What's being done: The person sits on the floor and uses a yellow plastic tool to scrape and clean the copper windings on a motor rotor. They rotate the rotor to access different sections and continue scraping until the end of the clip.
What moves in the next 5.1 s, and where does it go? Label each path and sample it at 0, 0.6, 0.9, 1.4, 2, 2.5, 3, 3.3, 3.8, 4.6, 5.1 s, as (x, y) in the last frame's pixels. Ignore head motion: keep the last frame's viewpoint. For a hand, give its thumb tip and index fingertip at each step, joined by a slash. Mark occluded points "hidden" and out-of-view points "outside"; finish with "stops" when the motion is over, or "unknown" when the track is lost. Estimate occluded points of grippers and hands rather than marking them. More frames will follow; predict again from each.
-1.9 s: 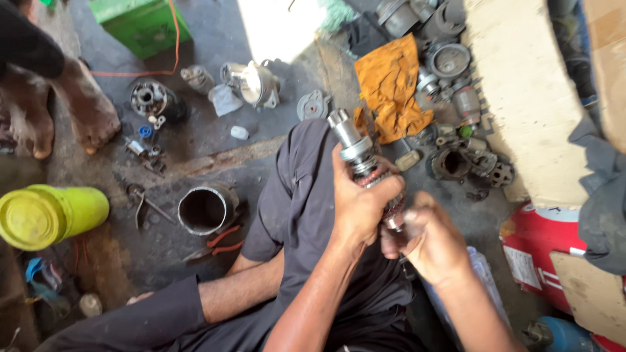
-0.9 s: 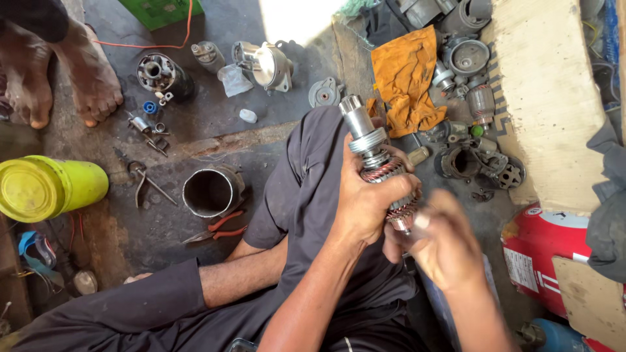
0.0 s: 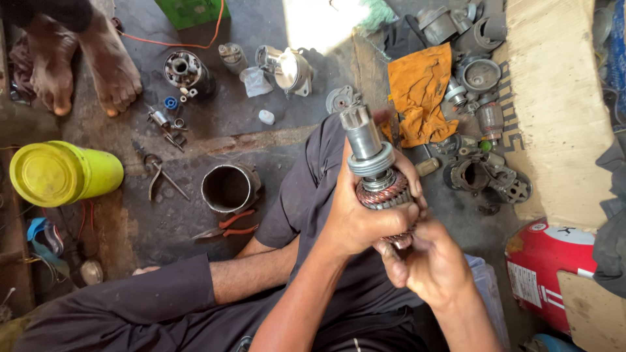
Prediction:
motor rotor with copper windings: (380, 186) (397, 197) (367, 202) (358, 205) (225, 220) (141, 202) (167, 209) (151, 212) (151, 223) (180, 209) (184, 198)
silver starter motor housing: (287, 69) (287, 69) (287, 69) (287, 69) (287, 69) (287, 69) (287, 69) (287, 69) (287, 69) (294, 50) (290, 89)
black smartphone: (244, 346) (244, 346) (244, 346) (244, 346) (244, 346) (244, 346) (268, 350) (293, 329) (499, 253) hidden hidden
small dark piece of sandpaper: (402, 248) hidden hidden hidden (359, 137) (308, 124) stops
left hand: (413, 211)/(386, 109) (436, 235)/(404, 112) (414, 220)/(377, 139) (394, 224)/(367, 140) (240, 225)/(230, 145) (147, 193)/(136, 168) (179, 199)/(166, 178) (157, 206)/(147, 185) (147, 207)/(154, 200) (187, 199)/(149, 196) (190, 196)/(157, 191)
right hand: (414, 218)/(394, 221) (441, 239)/(425, 254) (404, 255)/(419, 247) (411, 241)/(406, 238) (334, 139)/(338, 130) (311, 222)/(302, 187) outside/(258, 351) outside/(308, 292) (442, 224)/(473, 194) (307, 76)/(318, 32) (303, 120)/(330, 55)

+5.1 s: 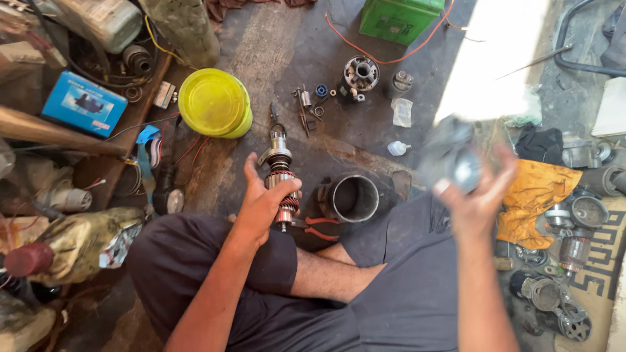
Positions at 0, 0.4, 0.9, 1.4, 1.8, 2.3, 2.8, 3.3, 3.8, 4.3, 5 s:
motor rotor with copper windings: (281, 180) (275, 189) (398, 324) (453, 289) (438, 278) (510, 203) (497, 201) (478, 207) (456, 241) (449, 241) (448, 238)
silver starter motor housing: (454, 159) (366, 196) (374, 197) stops
metal fork lever: (276, 119) (276, 119) (276, 119) (276, 119) (276, 119) (276, 119) (293, 123) (312, 127) (373, 232) (375, 238) (376, 241)
left hand: (296, 184)/(255, 155) (290, 197)/(245, 152) (382, 308)/(347, 227) (245, 221)/(240, 173) (192, 199)/(284, 149) (256, 194)/(242, 177) (281, 111)/(286, 99) (303, 150)/(301, 135) (371, 238)/(384, 220) (379, 245)/(383, 228) (381, 250)/(388, 234)
right hand: (438, 186)/(494, 151) (364, 221)/(387, 156) (377, 343)/(404, 288) (434, 290)/(460, 271) (445, 281)/(449, 251) (547, 196)/(495, 196) (526, 199)/(487, 197) (510, 198)/(484, 186) (473, 256)/(480, 216) (462, 257)/(471, 216) (457, 251)/(463, 212)

